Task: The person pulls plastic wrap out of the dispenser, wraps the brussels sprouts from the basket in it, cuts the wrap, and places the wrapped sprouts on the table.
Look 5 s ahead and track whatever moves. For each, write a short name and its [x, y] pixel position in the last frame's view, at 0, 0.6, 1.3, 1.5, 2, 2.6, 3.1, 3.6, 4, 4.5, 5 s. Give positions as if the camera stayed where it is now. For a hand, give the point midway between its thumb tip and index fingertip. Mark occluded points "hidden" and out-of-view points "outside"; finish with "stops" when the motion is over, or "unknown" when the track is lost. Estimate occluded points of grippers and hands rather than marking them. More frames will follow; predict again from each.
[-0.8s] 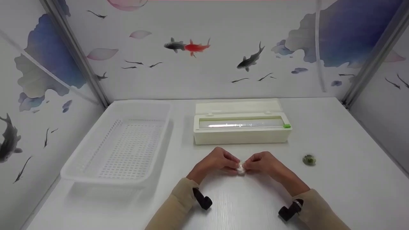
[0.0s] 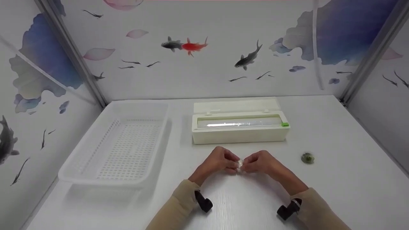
plastic-wrapped brussels sprout: [240, 167] [240, 167] [240, 167] [240, 167] [239, 166] [242, 162] [254, 154] [269, 150] [286, 150] [304, 156] [311, 165]
left hand: [242, 164] [242, 163] [242, 163] [242, 163] [241, 160] [244, 158] [255, 152] [271, 151] [288, 153] [304, 158] [311, 167]
right hand: [244, 167] [244, 166] [244, 167] [244, 167] [243, 166] [245, 162] [257, 154] [276, 151] [292, 150] [308, 156] [314, 167]

